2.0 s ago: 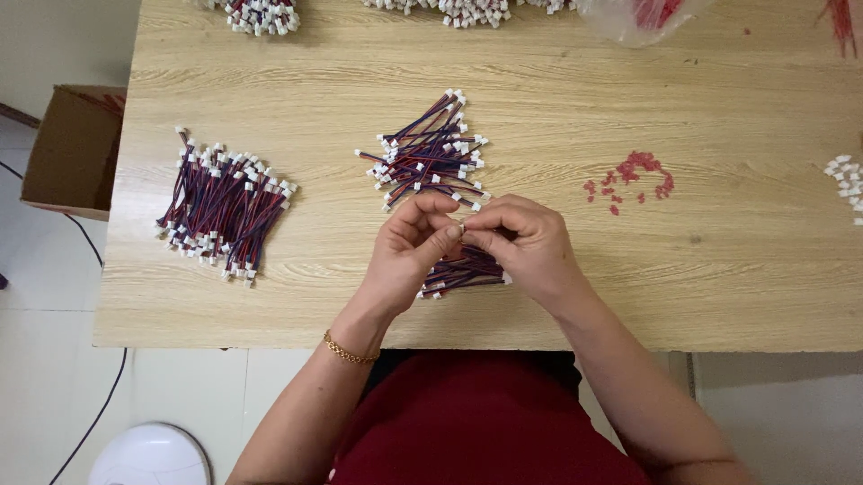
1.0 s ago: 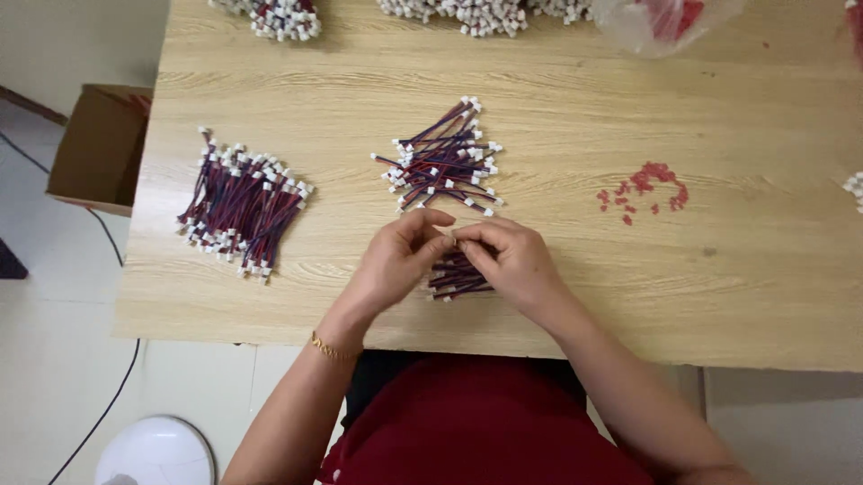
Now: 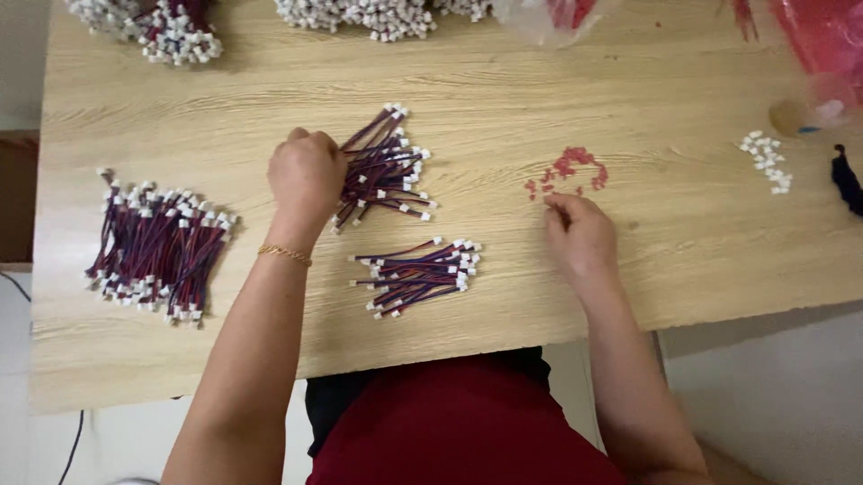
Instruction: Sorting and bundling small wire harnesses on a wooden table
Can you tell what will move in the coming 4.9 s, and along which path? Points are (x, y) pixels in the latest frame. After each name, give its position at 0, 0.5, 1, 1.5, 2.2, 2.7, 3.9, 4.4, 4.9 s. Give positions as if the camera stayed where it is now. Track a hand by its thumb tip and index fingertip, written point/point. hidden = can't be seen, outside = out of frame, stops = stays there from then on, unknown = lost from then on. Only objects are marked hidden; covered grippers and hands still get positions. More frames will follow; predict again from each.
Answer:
red and blue wire harness with white connectors: (359, 135) (353, 137) (405, 197) (417, 232) (419, 246) (429, 249) (398, 240) (412, 238) (412, 238)
red and blue wire harness with white connectors: hidden hidden hidden hidden hidden hidden (343, 139) (362, 134) (353, 129)
left hand: (334, 155)/(328, 153) (318, 171)/(313, 162) (357, 225)/(354, 214) (376, 234)/(378, 226) (381, 247)/(368, 224) (387, 251)/(378, 228) (325, 206)/(319, 200) (331, 161)/(326, 157) (326, 158)/(324, 150)
right hand: (551, 212)/(549, 201) (543, 218)/(539, 207) (515, 226)/(522, 223) (448, 240)/(450, 229) (385, 248)/(384, 243) (391, 253)/(391, 246) (395, 252)/(385, 247) (552, 226)/(553, 214) (522, 214)/(529, 214)

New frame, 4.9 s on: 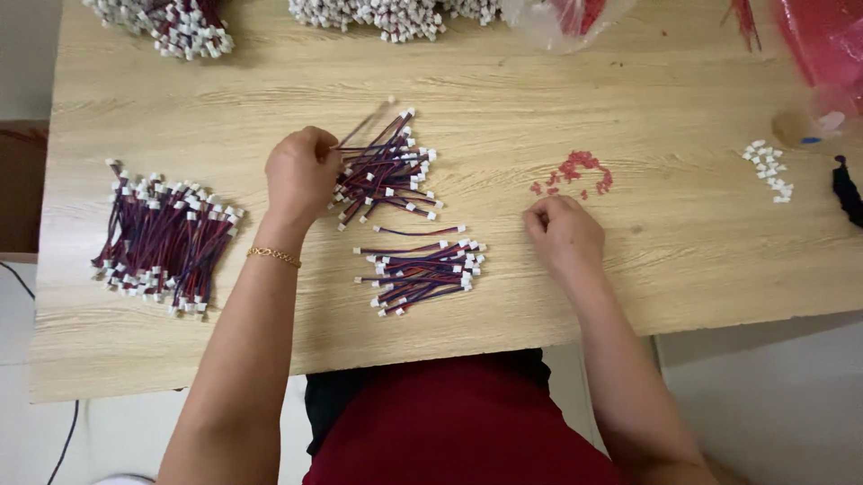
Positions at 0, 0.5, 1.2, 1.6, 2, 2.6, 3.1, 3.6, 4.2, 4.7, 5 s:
red and blue wire harness with white connectors: (361, 127) (415, 181) (416, 222) (425, 227) (437, 229) (435, 231) (417, 237) (420, 230) stops
red and blue wire harness with white connectors: hidden hidden hidden hidden hidden hidden hidden (369, 139) (364, 135) (419, 187) (433, 207)
tiny red plastic clip: (529, 213) (483, 207) hidden hidden hidden hidden hidden hidden hidden hidden hidden
left hand: (334, 154)/(332, 146) (360, 192)/(370, 180) (392, 224)/(392, 209) (393, 225)/(382, 202) (396, 230)/(385, 207) (395, 234)/(384, 207) (350, 224)/(346, 208) (339, 182)/(333, 174) (322, 177)/(317, 160) (365, 213)/(363, 199) (382, 224)/(381, 209)
right hand: (527, 215)/(534, 215) (497, 214)/(491, 207) (409, 225)/(405, 212) (403, 229)/(397, 223) (406, 235)/(404, 225) (413, 239)/(406, 225) (389, 245)/(375, 240) (531, 216)/(525, 206) (547, 206)/(530, 192) (520, 207)/(529, 207) (512, 202)/(519, 203)

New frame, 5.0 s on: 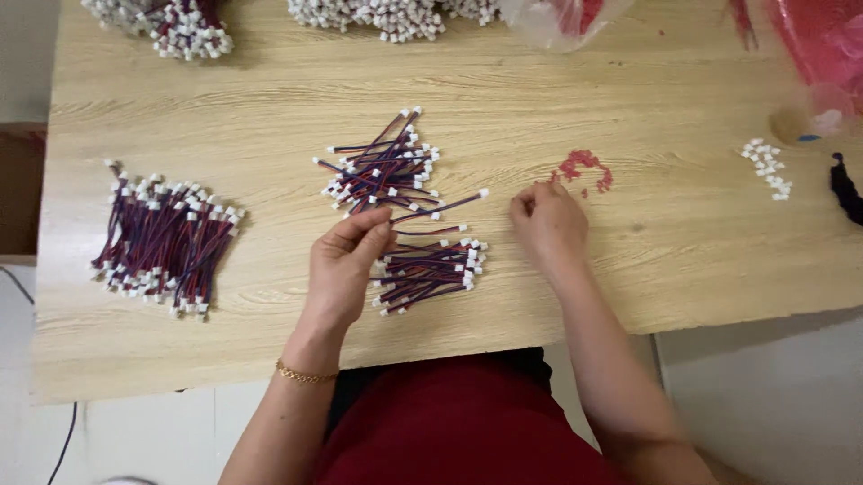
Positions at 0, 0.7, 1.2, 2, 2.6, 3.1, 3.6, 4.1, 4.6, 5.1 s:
red and blue wire harness with white connectors: (438, 209) (439, 230) (443, 240) (445, 246) (430, 250) (419, 250) hidden hidden hidden hidden
left hand: (387, 226)/(386, 211) (401, 236)/(389, 212) (409, 241)/(399, 216) (413, 250)/(404, 223) (338, 199)/(337, 189) (382, 196)/(361, 183) (359, 169)/(349, 170) (349, 168)/(344, 167) (350, 169)/(340, 170) (354, 156)/(346, 147)
right hand: (515, 204)/(523, 205) (418, 233)/(407, 225) (416, 240)/(411, 229) (419, 249)/(412, 238) (408, 261)/(404, 253) (501, 233)/(492, 225) (571, 224)/(560, 208) (560, 212)/(562, 203) (537, 185)/(542, 184) (549, 174)/(556, 175)

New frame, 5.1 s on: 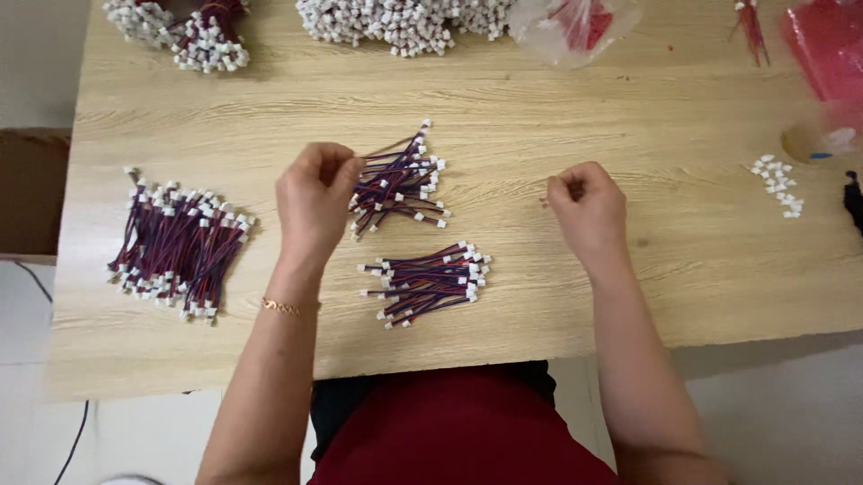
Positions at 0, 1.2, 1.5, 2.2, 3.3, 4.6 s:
red and blue wire harness with white connectors: (391, 147) (450, 239) (453, 247) (451, 252) (432, 253) (432, 253)
red and blue wire harness with white connectors: hidden hidden hidden hidden (391, 167) (442, 210)
left hand: (360, 166)/(352, 157) (420, 240)/(410, 213) (419, 242)/(410, 217) (414, 252)/(406, 224) (369, 176)/(361, 171) (394, 209)/(389, 192)
right hand: (552, 186)/(559, 187) (426, 240)/(423, 234) (426, 250)/(420, 239) (423, 255)/(420, 248) (525, 221)/(520, 212) (494, 216)/(490, 204)

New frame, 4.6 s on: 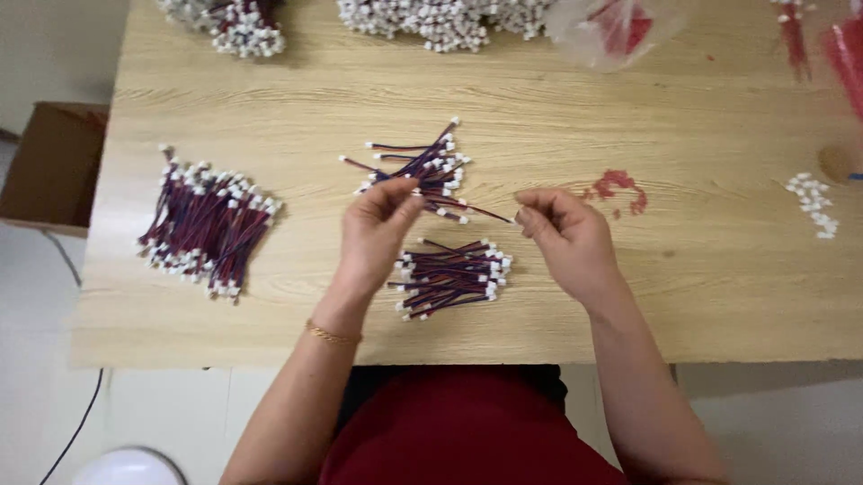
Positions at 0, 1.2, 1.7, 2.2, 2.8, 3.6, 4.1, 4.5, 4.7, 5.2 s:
red and blue wire harness with white connectors: (469, 206) (463, 238) (470, 240) (463, 250) (452, 248) hidden hidden hidden hidden hidden
red and blue wire harness with white connectors: (405, 147) (405, 147) (405, 147) (405, 147) (405, 147) (410, 151) (402, 131) (383, 134) (415, 148) (443, 197)
left hand: (422, 201)/(418, 184) (434, 235)/(425, 210) (438, 240)/(431, 212) (431, 254)/(429, 223) (393, 213)/(391, 203) (376, 146)/(373, 143) (368, 127)/(368, 121) (374, 127)/(377, 128) (396, 148)/(401, 146) (428, 198)/(419, 173)
right hand: (523, 214)/(520, 202) (439, 235)/(437, 229) (440, 239)/(442, 230) (444, 252)/(436, 241) (571, 216)/(579, 205) (561, 203)/(563, 200) (522, 219)/(525, 203) (489, 215)/(493, 200) (467, 210)/(473, 197) (439, 202)/(439, 196)

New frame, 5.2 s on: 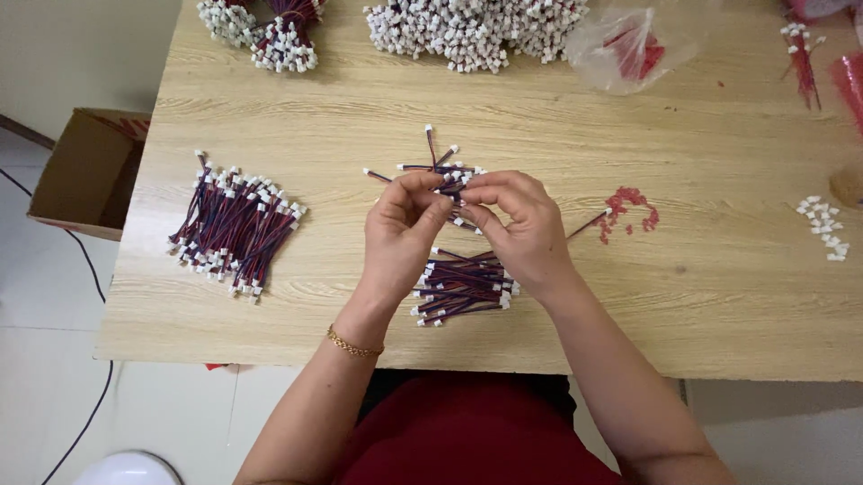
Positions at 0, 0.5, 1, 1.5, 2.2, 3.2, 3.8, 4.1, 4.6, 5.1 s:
red and blue wire harness with white connectors: (467, 202) (487, 227) (489, 227) (488, 233) (477, 249) hidden hidden hidden hidden hidden
red and blue wire harness with white connectors: (583, 228) (583, 228) (583, 228) (583, 228) (584, 228) (481, 242) (466, 228) (470, 232) (458, 237) (466, 248)
left hand: (451, 203)/(444, 180) (460, 221)/(453, 197) (461, 223)/(455, 199) (458, 231)/(458, 211) (444, 251)/(447, 237) (457, 226)/(459, 217) (418, 231)/(424, 224) (425, 228)/(428, 222) (430, 234)/(433, 225) (438, 242)/(433, 223)
right hand: (462, 206)/(463, 200) (461, 224)/(469, 216) (461, 229)/(467, 221) (468, 235)/(465, 222) (547, 252)/(556, 238) (540, 267)/(539, 253) (603, 179)/(607, 183) (596, 166)/(601, 165) (461, 249)/(456, 231) (444, 250)/(440, 240)

